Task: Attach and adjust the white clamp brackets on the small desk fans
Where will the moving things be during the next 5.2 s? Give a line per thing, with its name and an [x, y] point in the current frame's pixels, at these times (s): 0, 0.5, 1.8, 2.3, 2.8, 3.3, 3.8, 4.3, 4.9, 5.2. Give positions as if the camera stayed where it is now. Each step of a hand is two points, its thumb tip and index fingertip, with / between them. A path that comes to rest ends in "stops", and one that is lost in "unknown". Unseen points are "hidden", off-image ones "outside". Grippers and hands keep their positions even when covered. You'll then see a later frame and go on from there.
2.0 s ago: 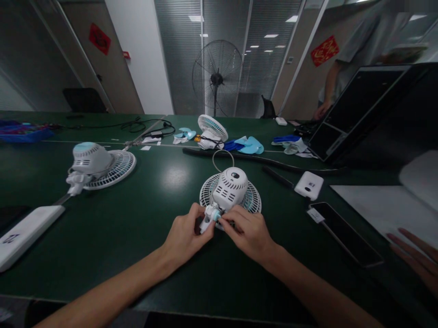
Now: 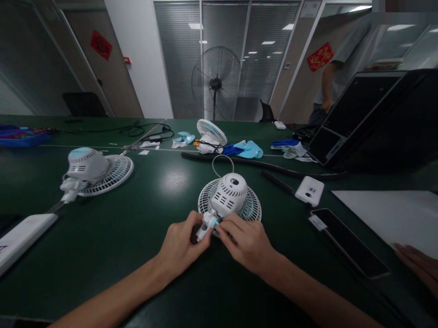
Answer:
right hand: [220, 229]/[218, 230] [223, 228]/[218, 223] [223, 229]/[216, 222] [221, 229]/[217, 222] [221, 229]/[218, 225] [227, 228]/[217, 220] [225, 229]/[216, 222] [219, 230]/[218, 227] [220, 226]/[220, 226] [224, 229]/[217, 222]

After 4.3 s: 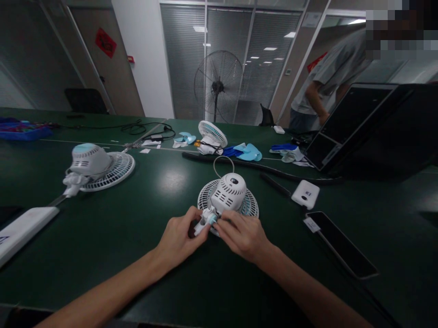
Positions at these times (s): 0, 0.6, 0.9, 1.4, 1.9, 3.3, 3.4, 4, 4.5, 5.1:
white desk fan with blue knob: [229, 198] [228, 197] [228, 198] [229, 197] [190, 178] [157, 151] stops
white desk fan with light blue cap: [96, 168] [96, 168] [96, 168] [96, 168] [96, 168] [98, 167] [98, 167] [96, 170] [153, 202] [232, 192]
white clamp bracket: [71, 190] [71, 190] [71, 190] [71, 190] [71, 190] hidden hidden hidden [145, 251] [189, 237]
left hand: [207, 227]/[204, 221] [207, 226]/[203, 221] [207, 226]/[203, 220] [208, 226]/[211, 206] [171, 192]/[173, 183] [95, 180]/[89, 171] [100, 179]/[90, 170] [100, 183]/[82, 180] [147, 227]/[135, 220] [222, 211]/[222, 201]
right hand: [219, 227]/[218, 224] [220, 223]/[219, 224] [223, 227]/[217, 219] [224, 225]/[223, 228] [236, 211]/[234, 192] [230, 214]/[225, 206] [230, 214]/[225, 207] [230, 214]/[224, 208] [218, 237]/[209, 227] [214, 254]/[219, 243]

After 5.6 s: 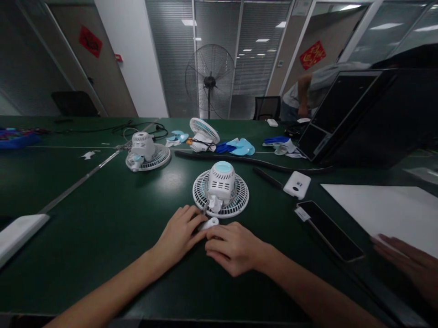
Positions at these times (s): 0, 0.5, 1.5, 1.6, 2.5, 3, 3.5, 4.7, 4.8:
white clamp bracket: [211, 223] [202, 221] [198, 216] [198, 215] [203, 210] [207, 211] [208, 211] [204, 211] [204, 212]
small white thumb screw: hidden [236, 197] [224, 207] [224, 207] [214, 205] stops
left hand: [208, 229]/[209, 224] [203, 224]/[201, 216] [199, 210]/[200, 203] [200, 210]/[200, 204] [206, 217]/[207, 204] [208, 223]/[210, 202] stops
right hand: [211, 253]/[209, 251] [240, 196]/[238, 196] [229, 206]/[227, 206] [228, 206]/[226, 206] [219, 209]/[214, 208] [218, 208]/[217, 203] [219, 205]/[222, 214] [221, 213]/[213, 205] [219, 209]/[215, 208]

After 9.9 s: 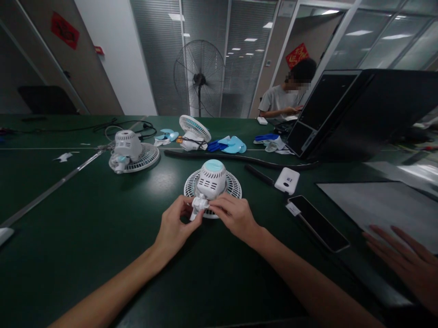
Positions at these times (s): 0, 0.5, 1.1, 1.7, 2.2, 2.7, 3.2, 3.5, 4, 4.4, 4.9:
left hand: [201, 213]/[198, 205] [200, 213]/[197, 205] [200, 213]/[198, 204] [200, 213]/[198, 203] [200, 214]/[199, 203] [200, 213]/[199, 204] [200, 213]/[199, 204] [200, 213]/[199, 205] [200, 213]/[199, 203] [199, 212]/[198, 203] [200, 215]/[206, 199]

